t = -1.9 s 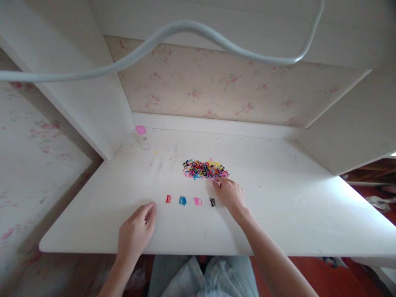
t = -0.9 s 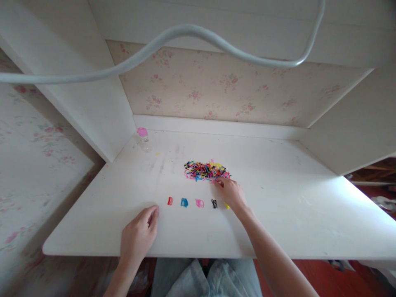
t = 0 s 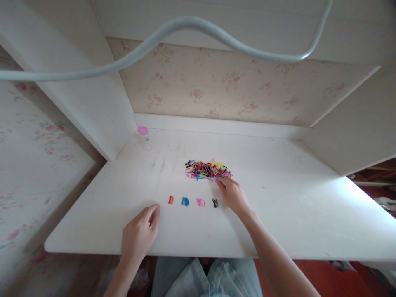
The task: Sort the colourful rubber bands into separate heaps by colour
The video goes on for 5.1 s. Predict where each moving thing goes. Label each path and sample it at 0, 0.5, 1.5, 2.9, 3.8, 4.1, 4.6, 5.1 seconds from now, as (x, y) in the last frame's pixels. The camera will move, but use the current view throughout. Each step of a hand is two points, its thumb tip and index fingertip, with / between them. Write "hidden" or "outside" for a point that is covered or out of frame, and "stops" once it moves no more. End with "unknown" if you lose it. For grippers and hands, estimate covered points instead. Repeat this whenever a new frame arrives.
pink rubber band: (217, 180) (218, 181) (201, 203) hidden hidden hidden hidden hidden
left hand: (158, 212)/(158, 208) (158, 212)/(158, 208) (158, 212)/(159, 209) (174, 209)/(175, 205) (215, 185)/(212, 186) (199, 191)/(197, 194) (199, 202)/(196, 207) (200, 204)/(198, 209)
right hand: (219, 182)/(215, 182) (221, 182)/(218, 183) (207, 207)/(203, 207) (245, 199)/(243, 200) (245, 202)/(240, 203) stops

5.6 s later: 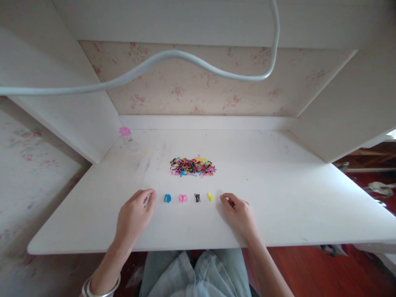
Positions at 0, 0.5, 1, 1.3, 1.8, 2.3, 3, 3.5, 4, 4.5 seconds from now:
pink rubber band: hidden hidden hidden (196, 180) (182, 197) hidden hidden hidden hidden hidden
left hand: (154, 194)/(154, 194) (132, 196)/(132, 195) (134, 197)/(135, 196) (134, 198)/(135, 196) (136, 198)/(136, 197) (135, 198)/(136, 197) (162, 185)/(163, 186) (175, 175)/(175, 176) (174, 174)/(175, 175) (169, 169)/(169, 172)
right hand: (224, 197)/(221, 198) (215, 188)/(213, 189) (202, 177)/(202, 180) (198, 184)/(195, 185) (185, 202)/(183, 202) (194, 200)/(191, 200) (218, 188)/(216, 190) stops

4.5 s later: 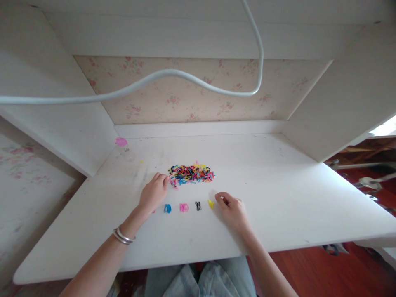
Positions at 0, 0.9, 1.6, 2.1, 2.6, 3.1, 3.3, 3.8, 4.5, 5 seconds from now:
red rubber band: (170, 177) (146, 199) (151, 209) hidden hidden hidden hidden hidden hidden hidden
pink rubber band: hidden hidden hidden hidden hidden hidden hidden (211, 175) (209, 189) (186, 208)
left hand: (168, 178)/(168, 180) (144, 205)/(144, 202) (147, 218)/(147, 212) (147, 216)/(147, 212) (144, 212)/(144, 211) stops
right hand: (218, 196)/(215, 198) (217, 197)/(215, 199) (217, 198)/(215, 199) (217, 198)/(215, 199) (215, 187)/(212, 187) (212, 179)/(208, 176) (211, 178)/(208, 176) (213, 177)/(210, 176) (211, 194)/(208, 192) (190, 211)/(187, 208)

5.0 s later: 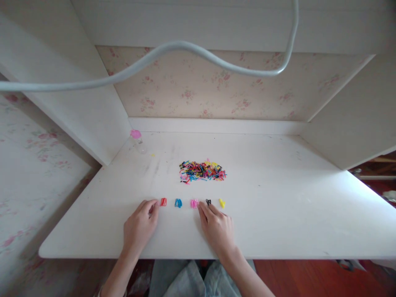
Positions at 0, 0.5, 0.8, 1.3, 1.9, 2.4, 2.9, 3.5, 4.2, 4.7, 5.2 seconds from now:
red rubber band: (187, 183) (187, 183) (187, 183) (187, 183) (187, 182) (159, 193) (161, 202) hidden hidden hidden hidden
blue rubber band: hidden hidden hidden hidden hidden hidden hidden hidden hidden (201, 189) (178, 203)
left hand: (157, 204)/(157, 204) (157, 204)/(157, 203) (162, 203)/(162, 203) (187, 184)/(185, 185) (185, 181)/(185, 181) (158, 199)/(157, 197) (158, 208)/(157, 205) (156, 207)/(155, 206) stops
right hand: (201, 208)/(198, 204) (211, 212)/(207, 207) (236, 206)/(231, 206) (234, 206)/(228, 207) (234, 206)/(228, 207) (234, 207)/(228, 208) (232, 207)/(228, 208) (227, 201)/(224, 203) (207, 180)/(206, 182) (207, 192)/(204, 195) (183, 206)/(182, 209)

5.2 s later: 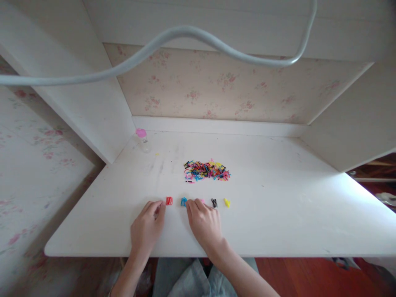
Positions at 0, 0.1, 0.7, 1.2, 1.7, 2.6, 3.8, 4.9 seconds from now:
red rubber band: hidden hidden hidden hidden hidden (190, 183) (169, 201) hidden
left hand: (163, 204)/(164, 205) (164, 204)/(164, 205) (163, 204)/(163, 205) (169, 203)/(169, 202) (194, 185)/(192, 185) (194, 189)/(192, 189) (166, 202)/(164, 203) (159, 206)/(155, 218)
right hand: (191, 205)/(189, 208) (190, 206)/(188, 210) (195, 211)/(194, 214) (245, 195)/(242, 203) (245, 196)/(241, 203) (244, 197)/(240, 203) (244, 198)/(240, 204) (195, 179)/(195, 182)

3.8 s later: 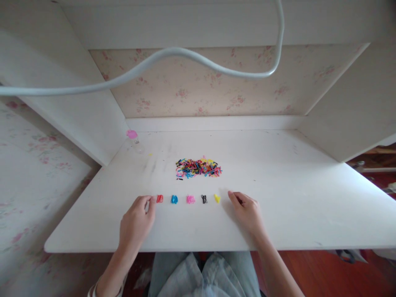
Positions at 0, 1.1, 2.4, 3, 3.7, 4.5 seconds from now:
pink rubber band: hidden hidden hidden (190, 174) (190, 200) hidden
left hand: (154, 199)/(153, 201) (147, 204)/(144, 215) (148, 203)/(145, 214) (149, 203)/(146, 214) (150, 204)/(147, 214) (158, 196)/(156, 204)
right hand: (231, 193)/(228, 199) (184, 177)/(185, 180) (191, 176)/(189, 177) (192, 174)/(191, 175) (193, 203)/(193, 206) (230, 198)/(229, 199)

